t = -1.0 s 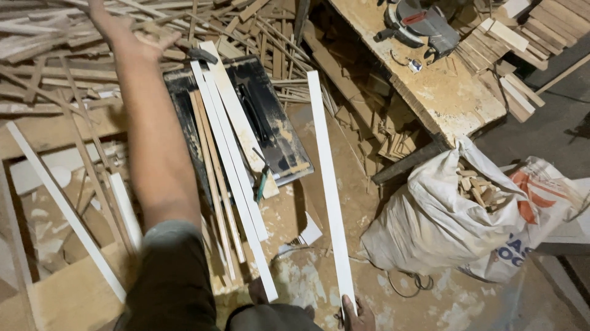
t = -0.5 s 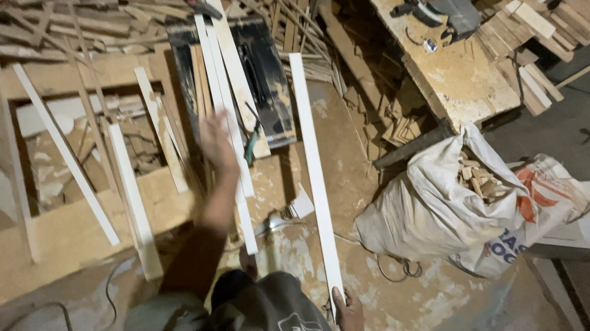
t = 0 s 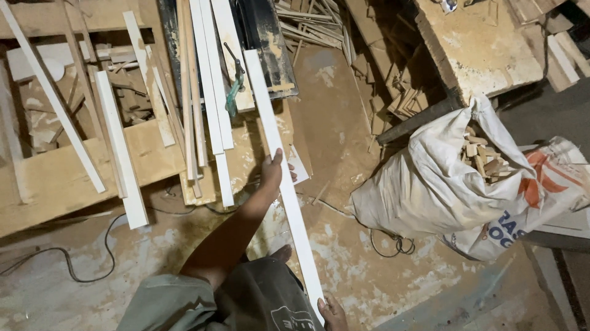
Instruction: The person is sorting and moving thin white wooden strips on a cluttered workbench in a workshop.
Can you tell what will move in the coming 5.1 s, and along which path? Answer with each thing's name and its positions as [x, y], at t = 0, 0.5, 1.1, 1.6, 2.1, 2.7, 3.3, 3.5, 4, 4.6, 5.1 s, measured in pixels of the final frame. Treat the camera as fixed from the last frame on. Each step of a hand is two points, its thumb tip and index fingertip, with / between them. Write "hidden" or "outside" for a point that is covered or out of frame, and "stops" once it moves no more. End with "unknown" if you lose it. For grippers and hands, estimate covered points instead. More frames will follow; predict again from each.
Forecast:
long white wooden strip: [286, 184] [280, 169] [271, 144] [266, 122] [260, 101] [254, 78] [249, 56] [245, 51] [239, 35] [235, 10] outside
left hand: [278, 150]/[282, 157] [271, 139]/[275, 144] [263, 112]/[269, 121] [258, 104]/[268, 113] [256, 99]/[264, 108] [255, 97]/[266, 110] [257, 92]/[265, 107] [258, 93]/[265, 107] [257, 91]/[259, 105] [257, 98]/[255, 109] [257, 113]/[254, 116]
right hand: [318, 298]/[311, 296] [312, 280]/[308, 289] [303, 249]/[299, 257] [294, 224]/[288, 235] [285, 200]/[282, 212] [281, 173]/[276, 177] [272, 144]/[267, 151] [270, 136]/[265, 144] [263, 111]/[258, 120] [257, 91]/[256, 108] [264, 100]/[261, 115]

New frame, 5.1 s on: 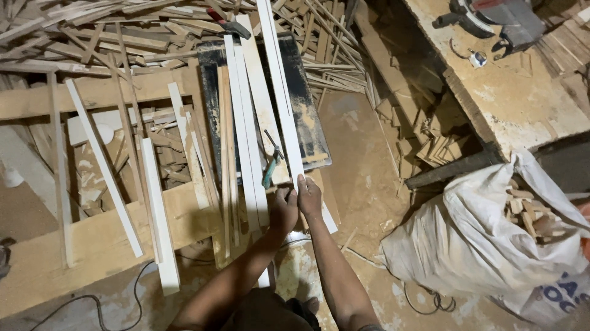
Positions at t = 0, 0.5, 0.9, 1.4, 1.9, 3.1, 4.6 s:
long white wooden strip: [280, 85] [396, 187] [420, 218] [316, 261] [315, 242] [305, 209] [304, 139]
left hand: [294, 190]/[290, 189] [393, 227]/[415, 230] [428, 244]/[417, 242] [307, 209]/[294, 212] [303, 196]/[304, 203] [301, 189]/[306, 196] [314, 200]/[314, 208]
right hand: [301, 175]/[298, 187] outside outside outside outside [336, 321]/outside [328, 267]/[323, 278]

